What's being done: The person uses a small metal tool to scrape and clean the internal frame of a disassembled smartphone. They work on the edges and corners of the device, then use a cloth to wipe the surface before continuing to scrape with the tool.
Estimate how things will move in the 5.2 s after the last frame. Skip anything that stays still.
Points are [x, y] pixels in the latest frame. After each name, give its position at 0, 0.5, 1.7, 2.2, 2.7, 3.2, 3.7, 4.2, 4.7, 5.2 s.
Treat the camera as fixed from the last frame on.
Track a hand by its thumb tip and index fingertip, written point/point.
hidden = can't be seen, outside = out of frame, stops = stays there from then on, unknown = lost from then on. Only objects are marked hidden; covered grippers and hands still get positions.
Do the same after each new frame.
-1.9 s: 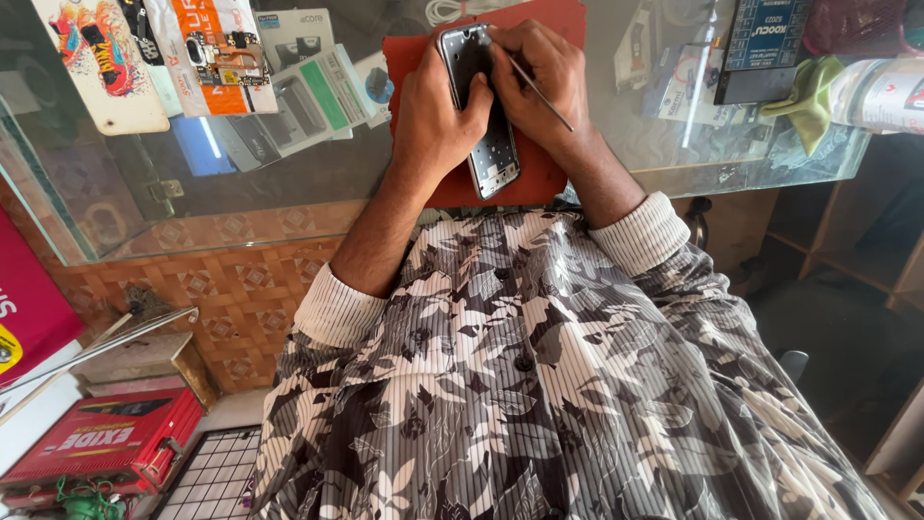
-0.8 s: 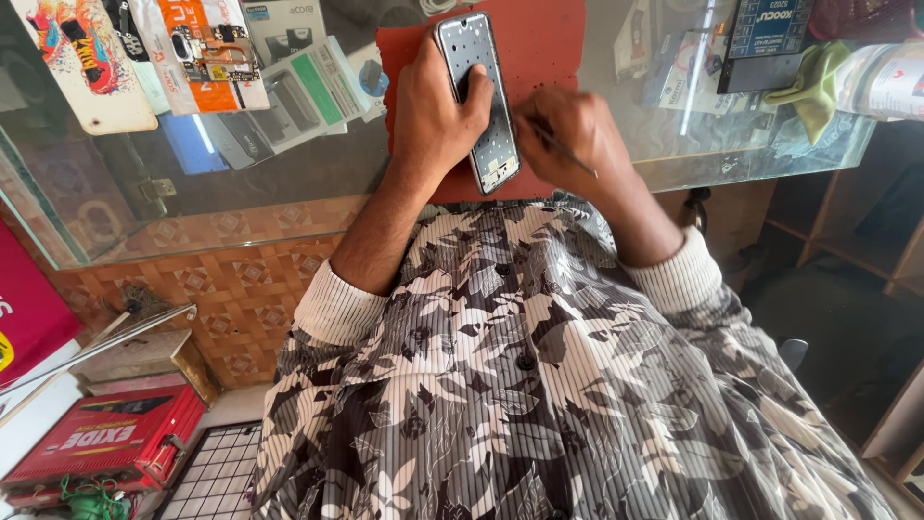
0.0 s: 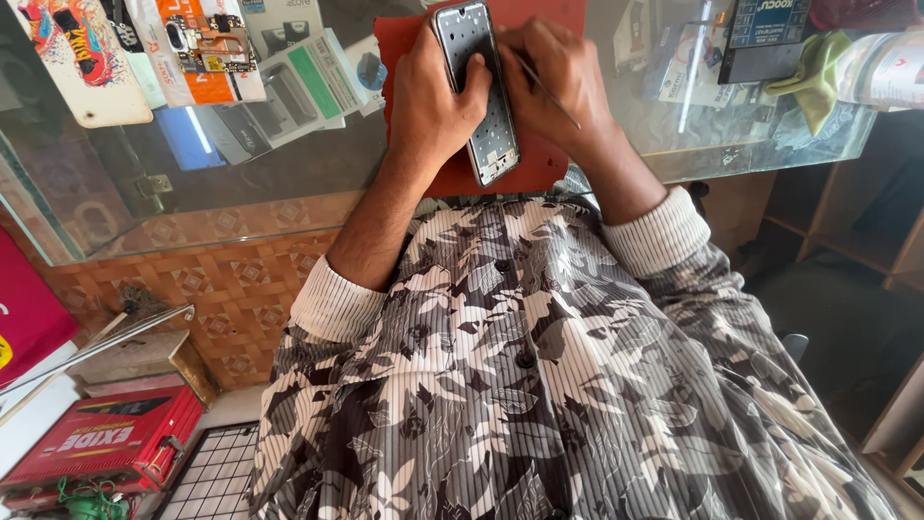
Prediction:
disassembled smartphone frame: [479, 94] [477, 95] [477, 93] [475, 94] [472, 93] [474, 91] [425, 61] [454, 103] stops
metal tweezers: [544, 90] [539, 61] [538, 61] [530, 62] [552, 117] [585, 166] [548, 131] [547, 112] [553, 109] [559, 142]
left hand: [478, 58]/[466, 30] [477, 60]/[467, 33] [476, 57]/[466, 22] [474, 57]/[464, 19] [468, 52]/[457, 20] [468, 52]/[460, 34] [420, 71]/[372, 32] [473, 128]/[415, 74] [489, 135]/[430, 101] [481, 130]/[423, 107]
right hand: [503, 48]/[508, 38] [489, 23]/[492, 14] [486, 19]/[488, 10] [491, 16]/[496, 14] [509, 97]/[513, 97] [534, 154]/[531, 155] [527, 111]/[537, 89] [521, 80]/[525, 73] [525, 76]/[529, 75] [532, 113]/[538, 110]

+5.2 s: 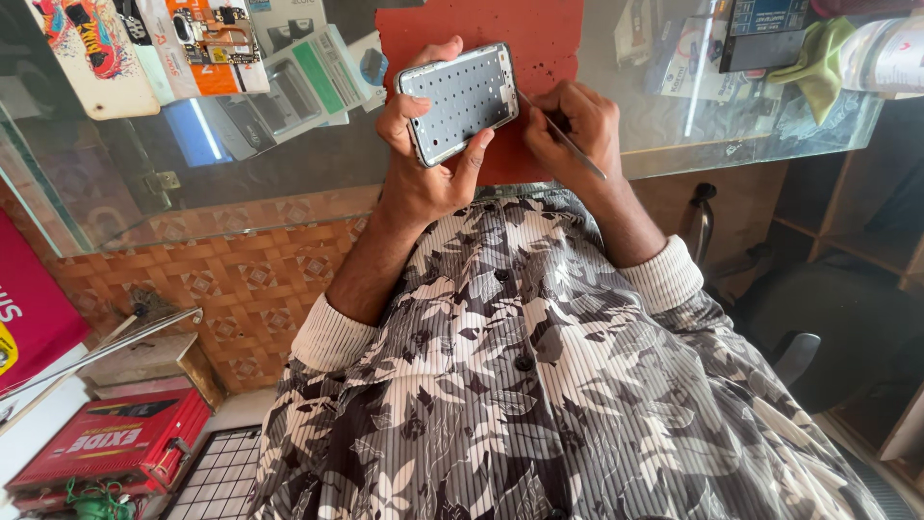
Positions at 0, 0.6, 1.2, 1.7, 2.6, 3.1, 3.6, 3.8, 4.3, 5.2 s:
metal tweezers: [564, 139] [561, 154] [558, 143] [557, 141] [554, 133] [559, 124] [557, 113] [558, 103] [560, 108] [555, 100]
right hand: [538, 110]/[544, 107] [533, 126]/[545, 127] [532, 111]/[541, 107] [528, 95]/[538, 99] [529, 95]/[535, 92] [530, 84]/[535, 78] [525, 74]/[532, 75] [519, 60]/[518, 55] [523, 70]/[533, 72] [512, 61]/[513, 56]

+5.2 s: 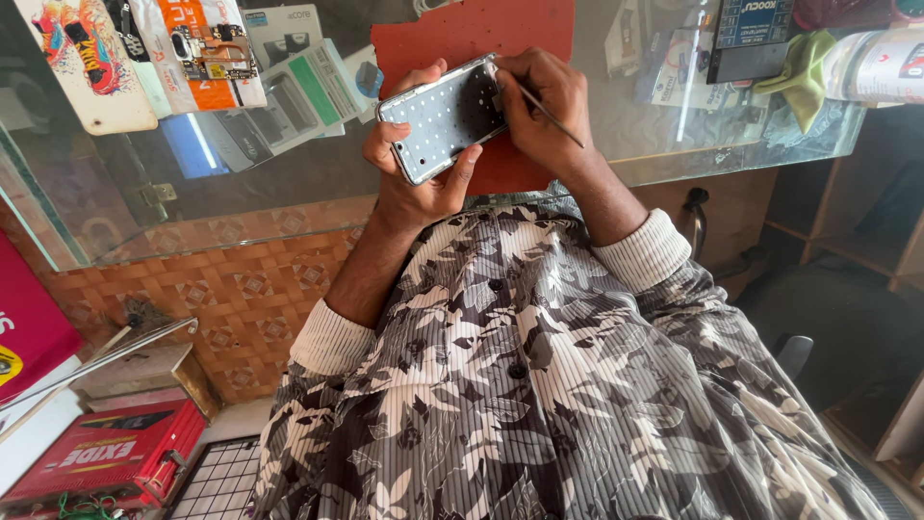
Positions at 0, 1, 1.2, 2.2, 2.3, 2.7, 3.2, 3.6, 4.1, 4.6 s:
disassembled smartphone frame: [443, 117] [457, 122] [452, 103] [450, 115] [449, 116] [452, 113] [453, 109] [457, 110] [455, 99] [453, 102]
metal tweezers: [544, 110] [573, 152] [593, 139] [557, 123] [541, 105] [512, 80] [509, 87] [506, 99] [533, 202] [528, 209]
left hand: [479, 149]/[411, 124] [485, 157]/[422, 130] [494, 152]/[425, 147] [453, 104]/[423, 59] [452, 95]/[415, 44] [447, 100]/[412, 9] [448, 97]/[411, 12] [452, 97]/[418, 14] [453, 86]/[414, 16] [449, 89]/[410, 18]
right hand: [501, 73]/[502, 69] [534, 125]/[540, 130] [554, 100]/[554, 95] [525, 95]/[529, 86] [509, 78]/[511, 71] [474, 46]/[474, 32] [469, 53]/[475, 44] [469, 64]/[473, 50] [503, 174]/[501, 167] [501, 175]/[503, 170]

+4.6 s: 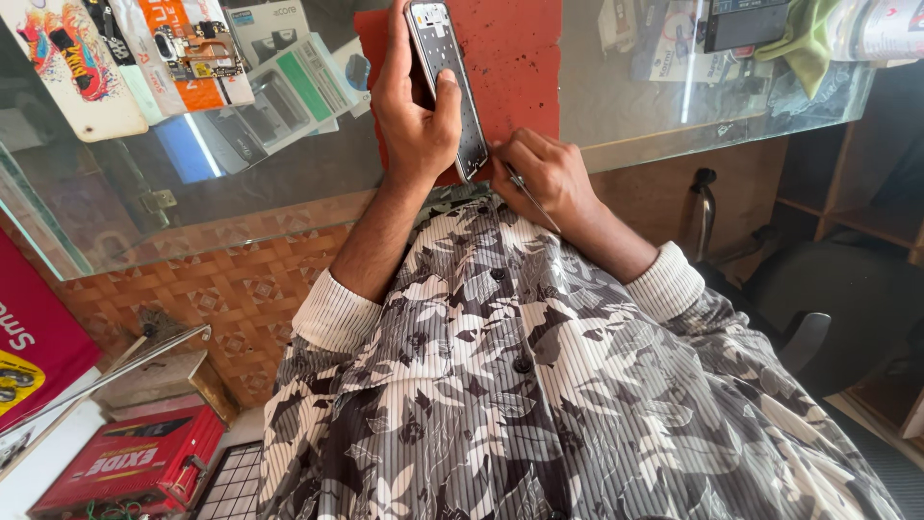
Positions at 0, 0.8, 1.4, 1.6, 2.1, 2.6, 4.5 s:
metal tweezers: [528, 196] [486, 160] [463, 101] [449, 84] [442, 69] [453, 66] [557, 38]
right hand: [500, 162]/[502, 158] [475, 103]/[487, 103] [469, 69]/[471, 54] [468, 48]/[463, 33] [456, 30]/[464, 30] [458, 29]/[467, 25] outside

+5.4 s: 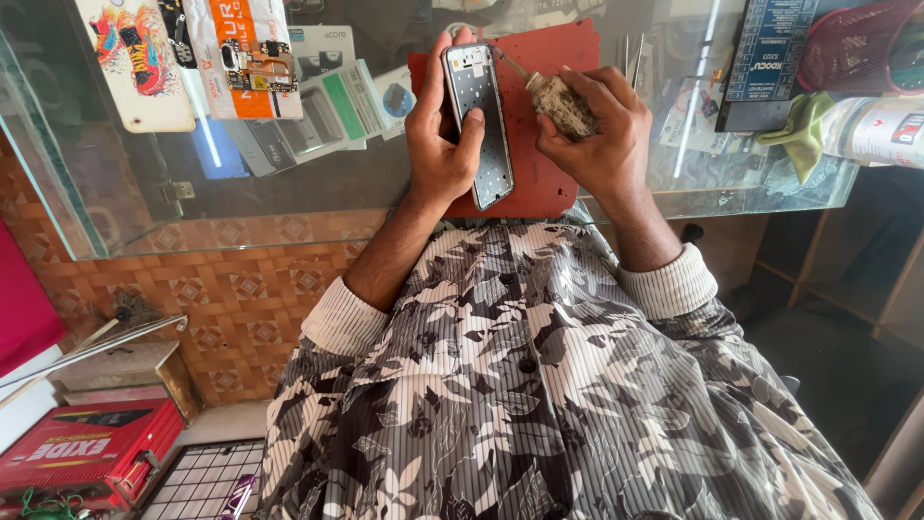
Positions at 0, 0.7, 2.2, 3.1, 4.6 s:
metal tweezers: [631, 61] [631, 61] [631, 61] [668, 102] [555, 89]
grimy needle-tip squeeze bottle: [562, 105] [590, 217] outside outside outside
right hand: [547, 120]/[565, 69] [576, 231]/[585, 189] [702, 22]/outside [607, 89]/[616, 84] [515, 70]/[523, 72]

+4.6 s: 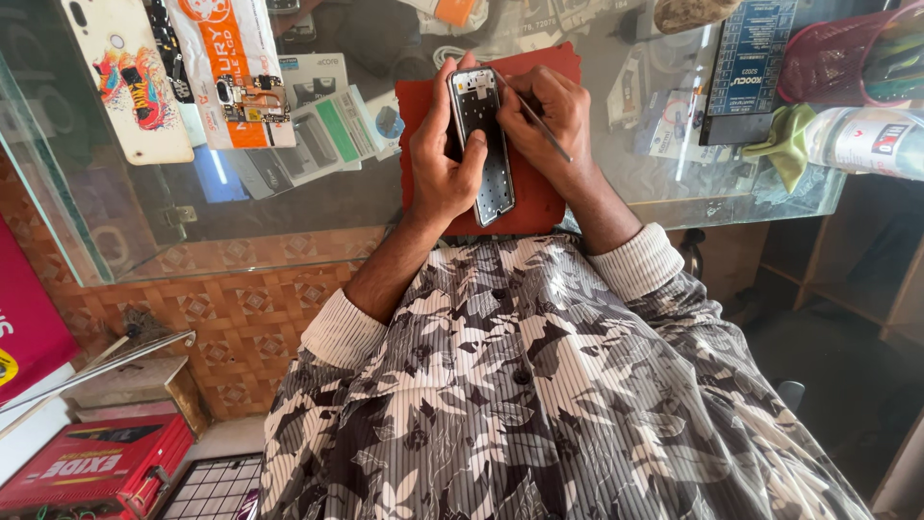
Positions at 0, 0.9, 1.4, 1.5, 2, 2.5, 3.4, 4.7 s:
metal tweezers: [537, 121] [560, 229] [553, 231] [557, 239] [539, 198] [539, 174] [533, 135] [519, 141]
right hand: [506, 92]/[514, 94] [532, 209]/[538, 205] [531, 205]/[537, 202] [532, 210]/[537, 207] [517, 160]/[522, 158] [511, 136]/[522, 134] [500, 99]/[507, 94] [479, 109]/[485, 94]

